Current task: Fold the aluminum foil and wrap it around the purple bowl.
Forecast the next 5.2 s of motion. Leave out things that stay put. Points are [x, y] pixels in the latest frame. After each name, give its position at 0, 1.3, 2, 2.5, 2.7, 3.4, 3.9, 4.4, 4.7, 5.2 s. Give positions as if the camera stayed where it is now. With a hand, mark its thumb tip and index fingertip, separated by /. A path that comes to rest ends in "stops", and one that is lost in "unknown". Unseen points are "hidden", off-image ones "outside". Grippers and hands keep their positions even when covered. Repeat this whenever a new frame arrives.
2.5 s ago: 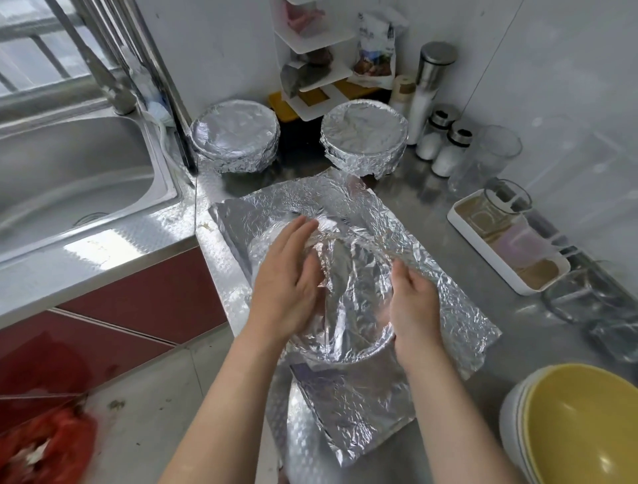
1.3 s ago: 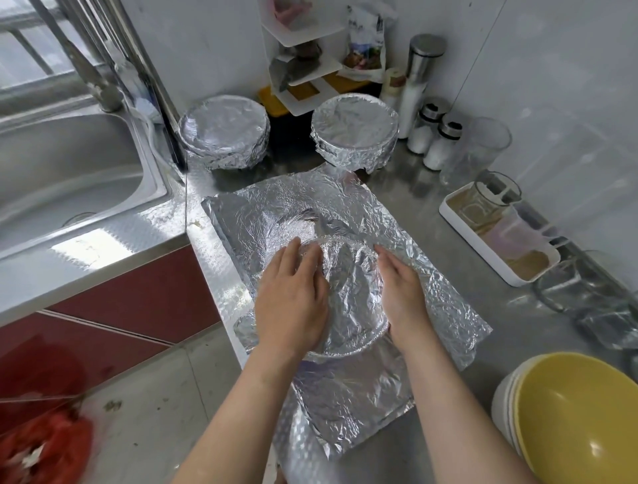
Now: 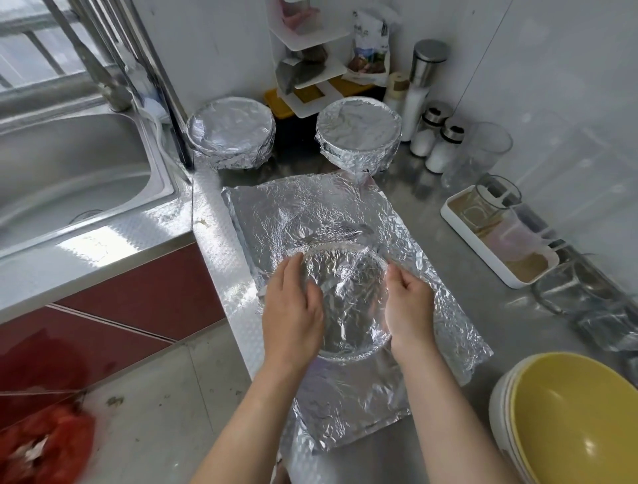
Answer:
foil-covered purple bowl: [337, 302] [333, 301] [335, 300] [333, 298] [328, 300] [330, 304] [329, 306] [323, 298] stops
left hand: [308, 277]/[298, 251] [353, 255]/[356, 234] [336, 259]/[337, 236] [300, 249]/[298, 226] [282, 275]/[274, 253] [311, 259]/[307, 238] [306, 254]/[302, 232] [280, 253]/[299, 232] [290, 247]/[292, 224] [284, 263]/[275, 242]
right hand: [395, 267]/[379, 274] [368, 251]/[364, 242] [360, 247]/[356, 227] [366, 253]/[352, 236] [371, 254]/[363, 242] [355, 249]/[369, 229] [351, 247]/[344, 256] [376, 261]/[371, 248] [371, 255]/[382, 240] [356, 249]/[348, 245]

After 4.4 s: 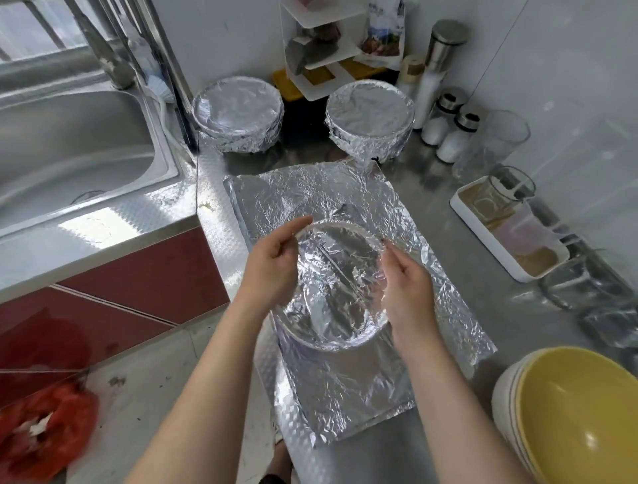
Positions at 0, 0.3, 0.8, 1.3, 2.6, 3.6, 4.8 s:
foil-covered purple bowl: [331, 286] [332, 286] [332, 287] [338, 287] [343, 288] [340, 291] [345, 298]
left hand: [288, 240]/[308, 218] [298, 233]/[301, 211] [292, 249]/[283, 228] [291, 249]/[288, 229] [337, 240]/[336, 215] [308, 235]/[312, 214] [294, 248]/[292, 232]
right hand: [386, 251]/[380, 237] [381, 244]/[392, 229] [365, 238]/[356, 234] [349, 227]/[341, 224] [338, 232]/[334, 217] [349, 238]/[343, 221] [406, 266]/[399, 266]

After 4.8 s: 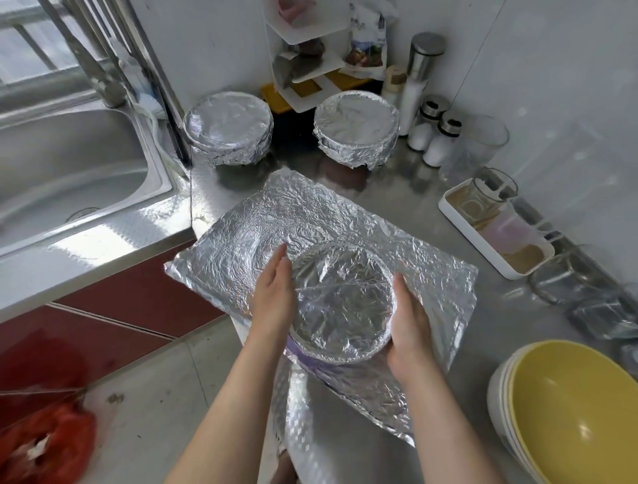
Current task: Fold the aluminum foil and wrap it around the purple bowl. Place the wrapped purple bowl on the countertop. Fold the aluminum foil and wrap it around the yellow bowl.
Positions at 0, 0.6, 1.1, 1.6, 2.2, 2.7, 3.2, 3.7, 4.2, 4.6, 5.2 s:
foil-covered purple bowl: [340, 302] [354, 349] [365, 331] [387, 210] [392, 199] [397, 197] [404, 174] stops
foil-covered reddish bowl: [356, 128] [356, 128] [356, 128] [356, 128] [356, 128] [352, 127] [333, 130] stops
aluminum foil sheet: [334, 286] [335, 322] [335, 322] [335, 322] [335, 322] [335, 322] [335, 322] [335, 322] [328, 333] [326, 330] [323, 321]
left hand: [287, 256]/[285, 241] [291, 307]/[302, 310] [291, 289]/[317, 299] [330, 182]/[340, 185] [336, 148]/[341, 160] [323, 131]/[325, 138] [316, 149]/[309, 152] [360, 193]/[356, 186] [354, 377]/[341, 311] [312, 387]/[321, 311] [248, 362]/[243, 335]
right hand: [396, 268]/[391, 269] [408, 305]/[401, 300] [436, 284]/[415, 292] [452, 174]/[424, 183] [444, 189]/[428, 204] [443, 205]/[429, 220] [441, 189]/[453, 189] [444, 198]/[450, 201] [344, 324]/[360, 275] [345, 385]/[355, 326] [341, 412]/[350, 350]

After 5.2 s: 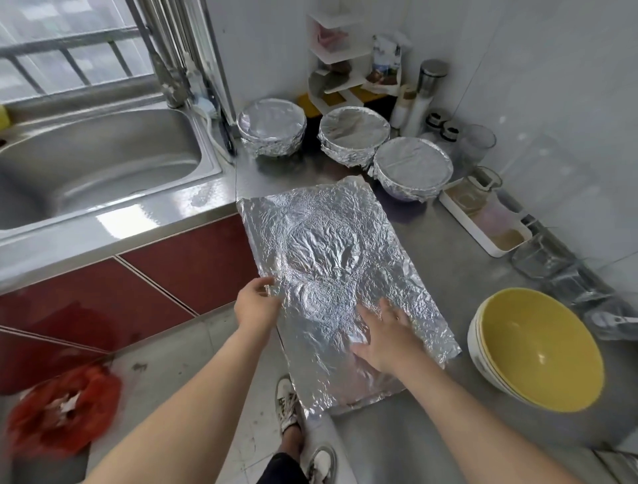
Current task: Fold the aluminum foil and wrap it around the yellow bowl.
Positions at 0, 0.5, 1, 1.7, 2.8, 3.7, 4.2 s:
aluminum foil sheet: [337, 284] [332, 266] [327, 264] [331, 209] [330, 243] [390, 226] [392, 116]
stack of aluminum foil sheets: [339, 291] [334, 273] [319, 273] stops
left hand: [279, 300]/[276, 280] [344, 336]/[351, 286] [347, 354]/[356, 317] [290, 154]/[295, 153] [242, 292]/[236, 287] [297, 224]/[302, 214] [282, 115]/[287, 131]
right hand: [351, 341]/[359, 298] [397, 314]/[426, 284] [431, 300]/[425, 285] [406, 203]/[443, 170] [354, 292]/[344, 261] [457, 256]/[454, 271] [485, 145]/[486, 147]

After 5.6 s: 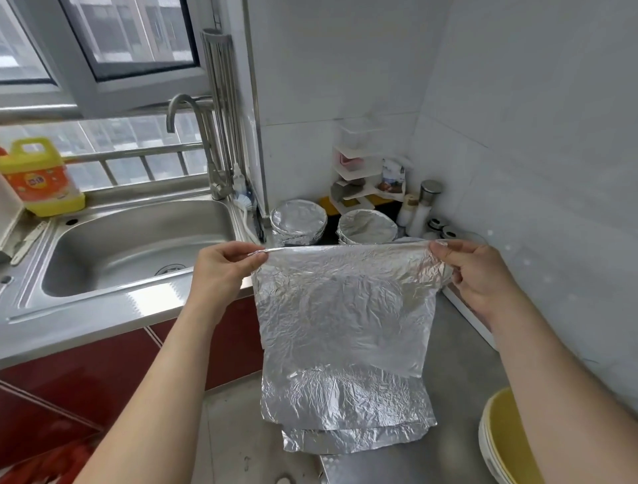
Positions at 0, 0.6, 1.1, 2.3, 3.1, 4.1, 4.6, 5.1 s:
aluminum foil sheet: [349, 307] [335, 275] [345, 286] [363, 331] [355, 281] [345, 310] stops
yellow bowl: [512, 439] [512, 439] [512, 439] [512, 439] [512, 439] [512, 439] [512, 439] [614, 470]
left hand: [269, 255]/[264, 250] [311, 220]/[314, 216] [296, 225]/[300, 216] [296, 273]/[310, 271] [302, 344]/[306, 332] [316, 356]/[317, 351] [344, 356]/[343, 336] [494, 429]/[483, 411]
right hand: [428, 245]/[430, 245] [345, 270]/[346, 215] [376, 272]/[381, 278] [424, 276]/[424, 286] [383, 244]/[379, 222] [373, 398]/[366, 375] [428, 384]/[416, 346] [521, 399]/[498, 370]

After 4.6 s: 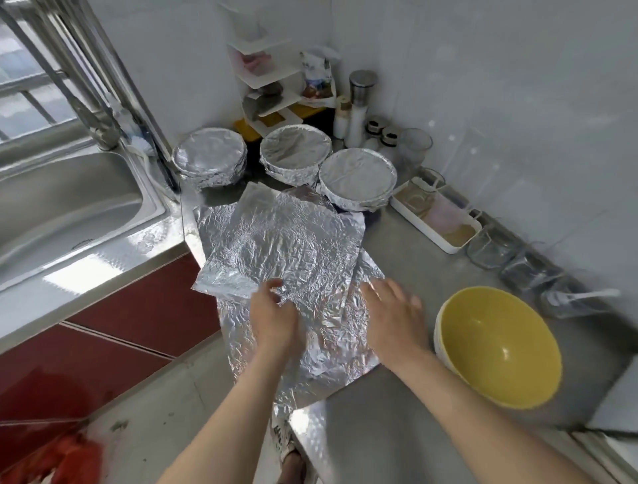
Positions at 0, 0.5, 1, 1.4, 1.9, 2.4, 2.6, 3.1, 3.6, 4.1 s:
aluminum foil sheet: [286, 253] [283, 253] [283, 253] [283, 253] [281, 244] [236, 212] [182, 171] [238, 155] [315, 221] [306, 264]
yellow bowl: [500, 346] [513, 353] [472, 293] [380, 278] [347, 278] [346, 272] [319, 278] [301, 339] [301, 339] hidden
left hand: [287, 303]/[283, 281] [448, 338]/[437, 322] [408, 307]/[418, 312] [319, 288]/[331, 287] [259, 307]/[261, 289] [229, 226]/[237, 214] [203, 183]/[209, 166] [235, 226]/[234, 210] [228, 284]/[220, 279] [224, 324]/[217, 316]
right hand: [379, 309]/[363, 273] [473, 303]/[449, 278] [479, 263]/[471, 228] [413, 283]/[405, 262] [374, 301]/[373, 283] [379, 294]/[374, 282] [352, 291]/[349, 283] [354, 225]/[316, 256] [376, 310]/[374, 297] [396, 309]/[389, 296]

